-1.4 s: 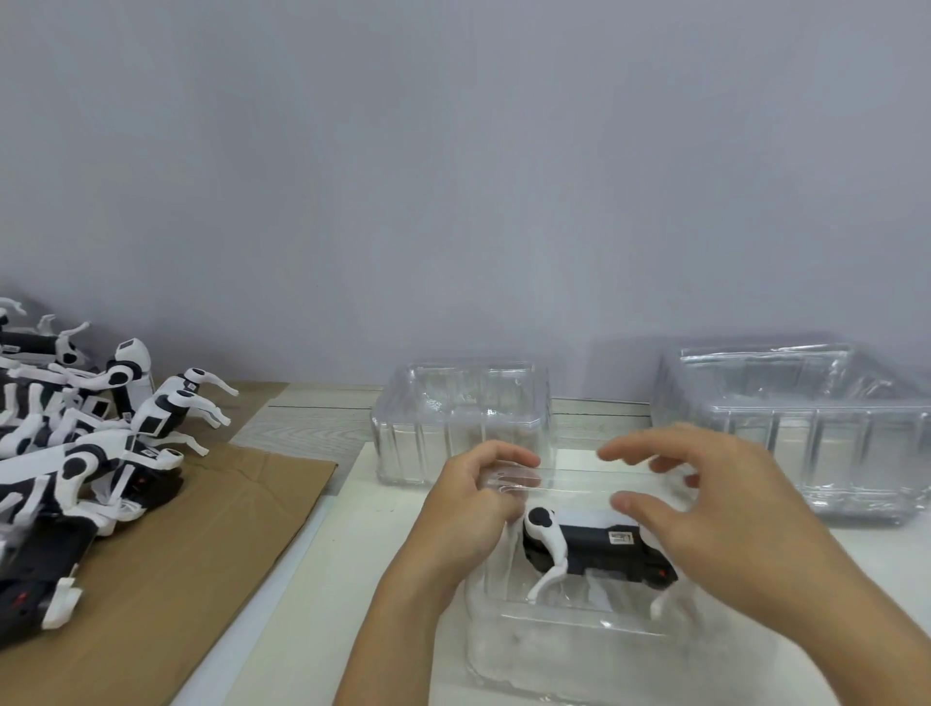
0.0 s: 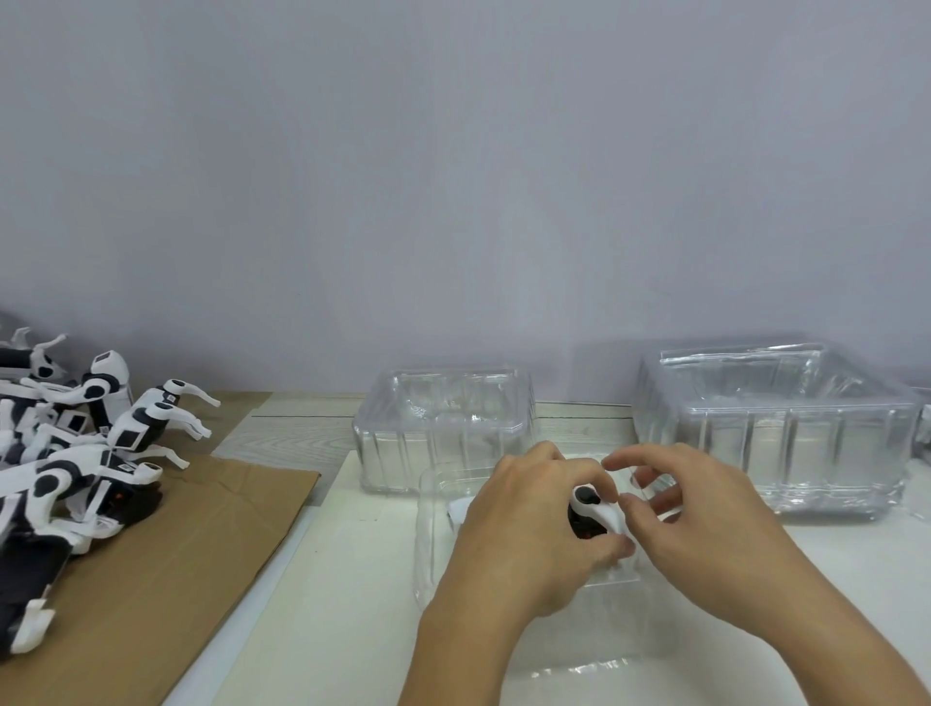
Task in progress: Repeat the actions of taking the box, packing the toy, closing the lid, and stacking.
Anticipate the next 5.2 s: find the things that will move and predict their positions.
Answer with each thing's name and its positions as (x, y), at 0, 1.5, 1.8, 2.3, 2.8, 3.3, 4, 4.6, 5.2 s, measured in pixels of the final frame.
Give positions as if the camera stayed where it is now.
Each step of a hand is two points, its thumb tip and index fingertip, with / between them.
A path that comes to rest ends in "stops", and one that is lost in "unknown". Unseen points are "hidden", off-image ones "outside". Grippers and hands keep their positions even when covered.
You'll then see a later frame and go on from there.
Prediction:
black and white robot dog toy: (535, 520) (530, 522) (530, 521) (535, 533) (545, 529) (557, 531) (558, 528) (555, 528) (570, 494)
clear plastic blister tray: (538, 563) (538, 561) (537, 561) (545, 572) (548, 574) (559, 576) (561, 573) (565, 576) (571, 521)
left hand: (643, 533)/(620, 480) (478, 468)/(484, 449) (472, 464)/(484, 449) (451, 476)/(488, 452) (513, 476)/(515, 458) (577, 510)/(536, 503) (558, 494)/(545, 480) (628, 630)/(589, 498) (656, 583)/(595, 457)
right hand: (614, 496)/(594, 468) (563, 493)/(572, 496) (563, 495)/(569, 492) (500, 508)/(480, 508) (531, 506)/(501, 513) (552, 500)/(558, 503) (562, 499)/(565, 505) (584, 472)/(565, 487) (673, 395)/(648, 392)

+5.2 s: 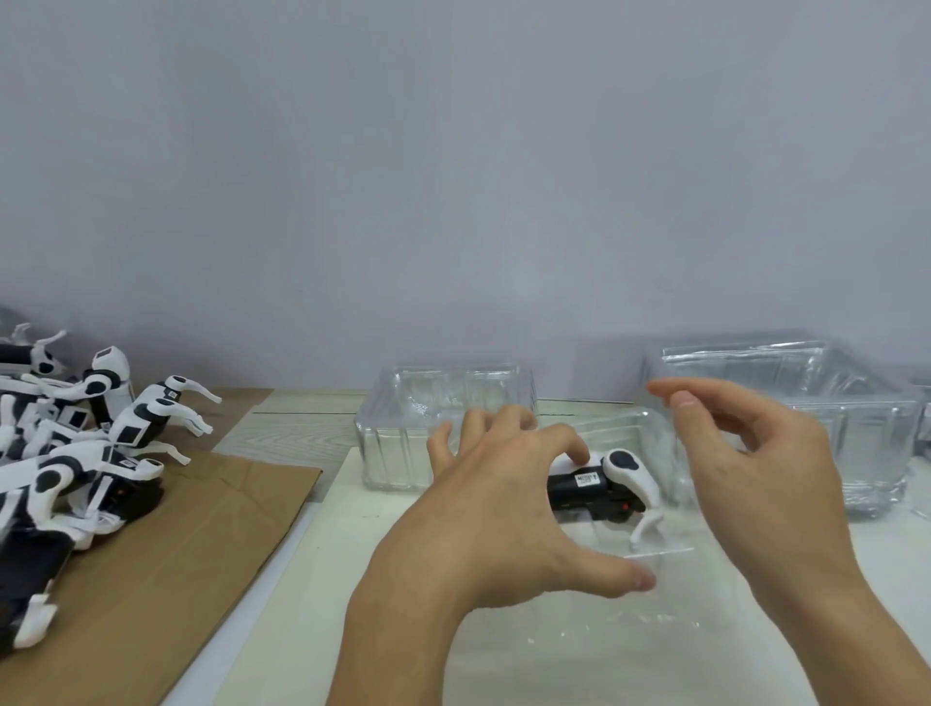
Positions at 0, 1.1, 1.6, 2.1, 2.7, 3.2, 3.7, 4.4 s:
black and white robot dog toy: (573, 491) (565, 382) (563, 391) (531, 341) (487, 353) (493, 358) (495, 360) (573, 416)
clear plastic blister tray: (575, 517) (568, 405) (579, 401) (550, 356) (467, 368) (471, 369) (475, 370) (562, 436)
left hand: (660, 578)/(599, 454) (623, 513)/(581, 383) (657, 490)/(586, 372) (527, 333)/(521, 317) (382, 353)/(486, 365) unknown
right hand: (677, 392)/(652, 389) (632, 400)/(676, 311) (724, 368)/(714, 307) (663, 389)/(642, 353) (554, 419)/(541, 375) (548, 426)/(541, 388) (548, 429)/(541, 396) (640, 375)/(614, 412)

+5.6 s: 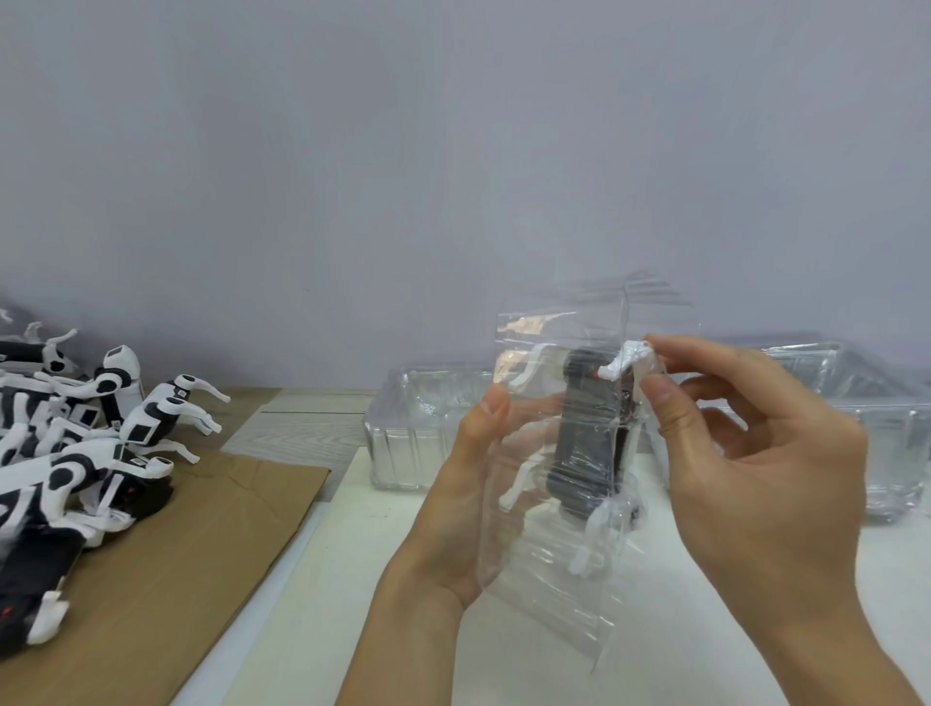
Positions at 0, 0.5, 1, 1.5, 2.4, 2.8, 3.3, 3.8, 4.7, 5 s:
black and white robot dog toy: (594, 434) (585, 429) (530, 484) (627, 564) (836, 571) (836, 571) hidden hidden hidden hidden
clear plastic blister tray: (579, 459) (572, 455) (545, 535) (623, 612) (831, 614) (831, 614) hidden hidden hidden hidden
small stack of clear plastic trays: (451, 425) (451, 425) (451, 425) (451, 425) (451, 425) (451, 425) (451, 425) (451, 425) (551, 408) (590, 381)
left hand: (526, 391)/(573, 396) (535, 401)/(569, 401) (582, 550)/(555, 455) (669, 539)/(631, 437) (589, 513)/(625, 544) (537, 474)/(561, 481) (458, 439)/(474, 432) (467, 462)/(462, 405) (536, 396)/(551, 360) (529, 387)/(530, 395)
right hand: (644, 376)/(650, 345) (638, 371)/(643, 342) (782, 432)/(733, 415) (636, 454)/(602, 463) (602, 459)/(569, 469) (564, 492)/(538, 493) (792, 500)/(783, 509) (647, 486)/(626, 486) (591, 456)/(587, 459) (622, 430)/(601, 440)

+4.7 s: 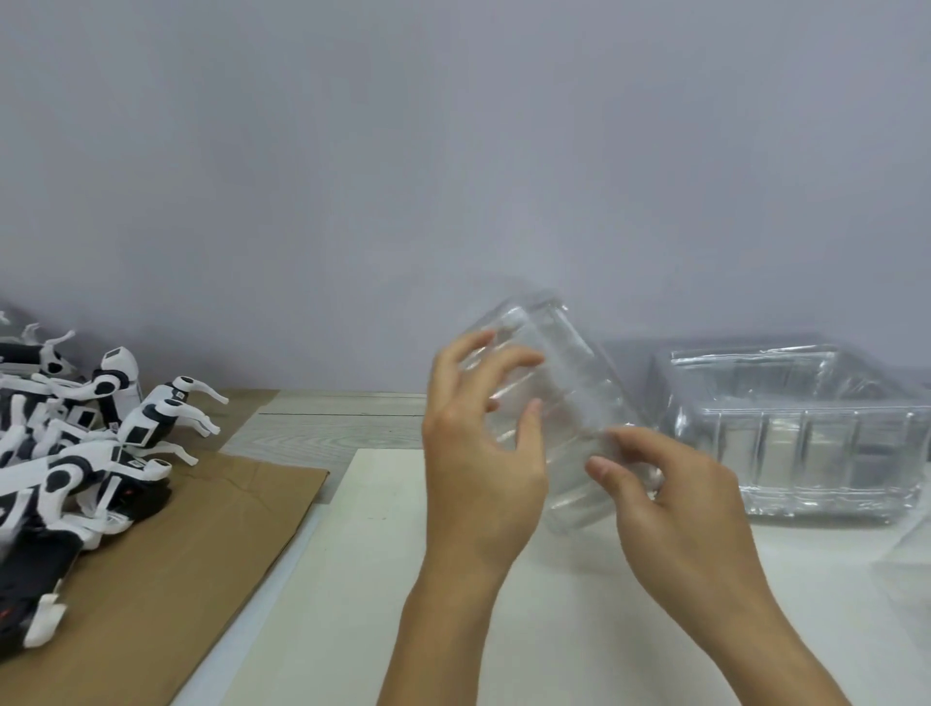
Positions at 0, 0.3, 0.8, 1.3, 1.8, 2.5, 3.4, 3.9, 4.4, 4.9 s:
small stack of clear plastic trays: (550, 410) (589, 383) (559, 398) (554, 397) (553, 396) (560, 399) (436, 423) (459, 423) (484, 412) (484, 412)
clear plastic blister tray: hidden hidden hidden hidden hidden hidden (633, 351) (641, 347) (628, 367) (584, 445)
left hand: (535, 398)/(550, 362) (528, 389)/(529, 397) (525, 416)/(543, 427) (516, 419)/(536, 437) (521, 429)/(529, 441) (528, 425)/(539, 422) (392, 458)/(408, 428) (461, 457)/(448, 484) (490, 452)/(498, 432) (397, 399)/(426, 391)
right hand: (590, 458)/(586, 461) (621, 431)/(600, 441) (597, 446)/(581, 448) (602, 447)/(596, 431) (602, 447)/(595, 432) (605, 447)/(591, 440) (711, 420)/(668, 412) (741, 419)/(689, 407) (766, 415)/(709, 410) (719, 435)/(664, 443)

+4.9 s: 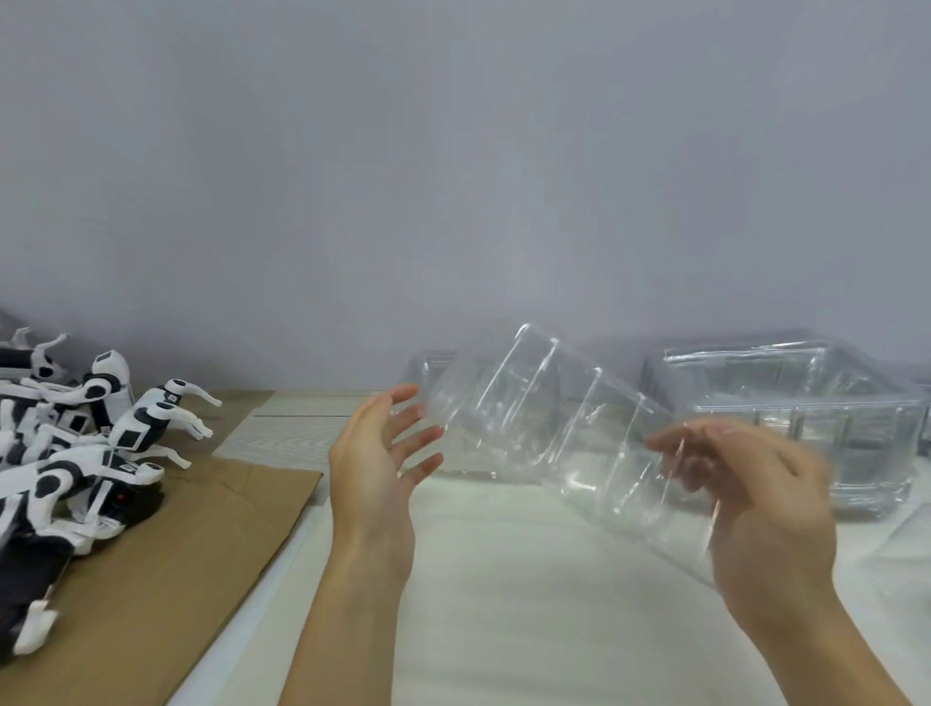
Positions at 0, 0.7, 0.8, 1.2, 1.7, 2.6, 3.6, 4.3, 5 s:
clear plastic blister tray: (575, 444) (509, 540) (511, 540) (520, 547) stops
black and white robot dog toy: (151, 419) (151, 419) (151, 419) (151, 419) (182, 404) (235, 378) (465, 389) (508, 441) (512, 469)
left hand: (390, 399)/(419, 391) (414, 477)/(448, 430) (420, 475)/(457, 432) (406, 428)/(414, 410) (222, 436)/(198, 390) (249, 366)/(230, 365) (439, 423)/(436, 372) (446, 424)/(438, 387) (451, 483)/(468, 451)
right hand: (709, 432)/(655, 440) (609, 481)/(575, 454) (600, 497)/(561, 472) (599, 502)/(564, 478) (594, 504)/(563, 480) (594, 502)/(563, 482) (635, 428)/(637, 359) (532, 458)/(501, 421) (526, 492)/(504, 474)

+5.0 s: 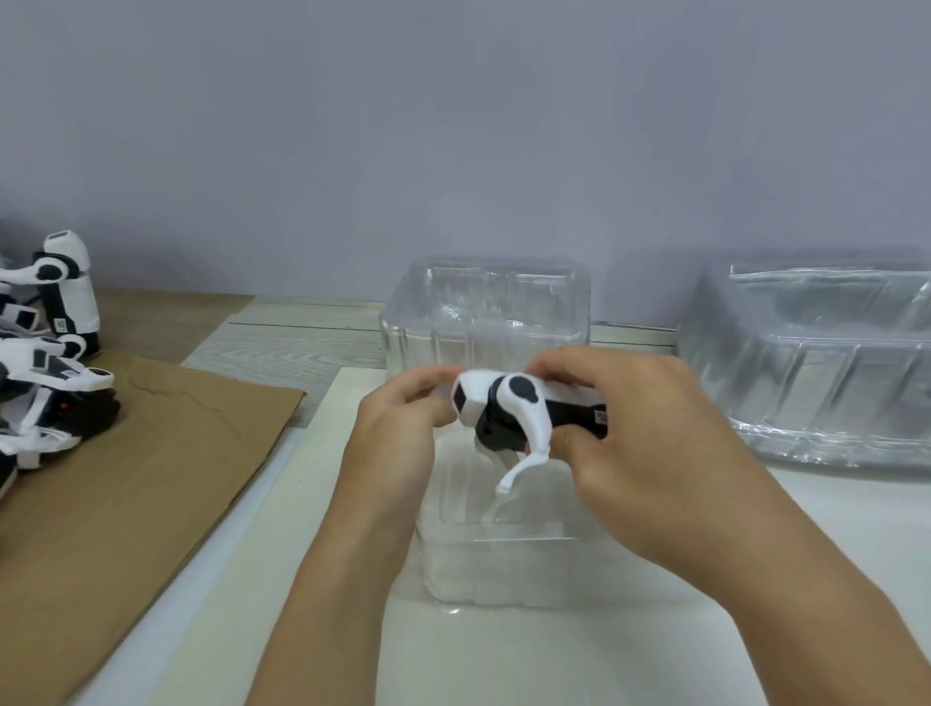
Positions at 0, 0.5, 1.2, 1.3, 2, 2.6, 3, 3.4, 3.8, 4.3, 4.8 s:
clear plastic blister tray: (545, 502) (545, 506) (551, 510) (550, 510) (555, 510) (561, 508) (562, 509) (560, 507) (561, 507) (548, 501) (519, 494)
black and white robot dog toy: (550, 409) (533, 417) (535, 431) (533, 432) (536, 436) (534, 444) (534, 458) (531, 456) (528, 460) (541, 458) (526, 450)
left hand: (457, 414)/(479, 377) (445, 422)/(477, 378) (470, 382)/(495, 376) (475, 383)/(497, 374) (473, 391)/(492, 376) (466, 425)/(485, 381) (478, 443)/(485, 382) (472, 444)/(486, 380) (464, 452)/(487, 383) (451, 433)/(474, 371) (542, 406)/(575, 373)
right hand: (552, 431)/(527, 410) (543, 439)/(524, 424) (542, 445)/(519, 440) (534, 447)/(517, 443) (534, 445)/(517, 446) (532, 452)/(515, 450) (535, 469)/(538, 472) (494, 451)/(483, 417) (498, 447)/(475, 450) (574, 394)/(540, 350) (606, 399)/(602, 366)

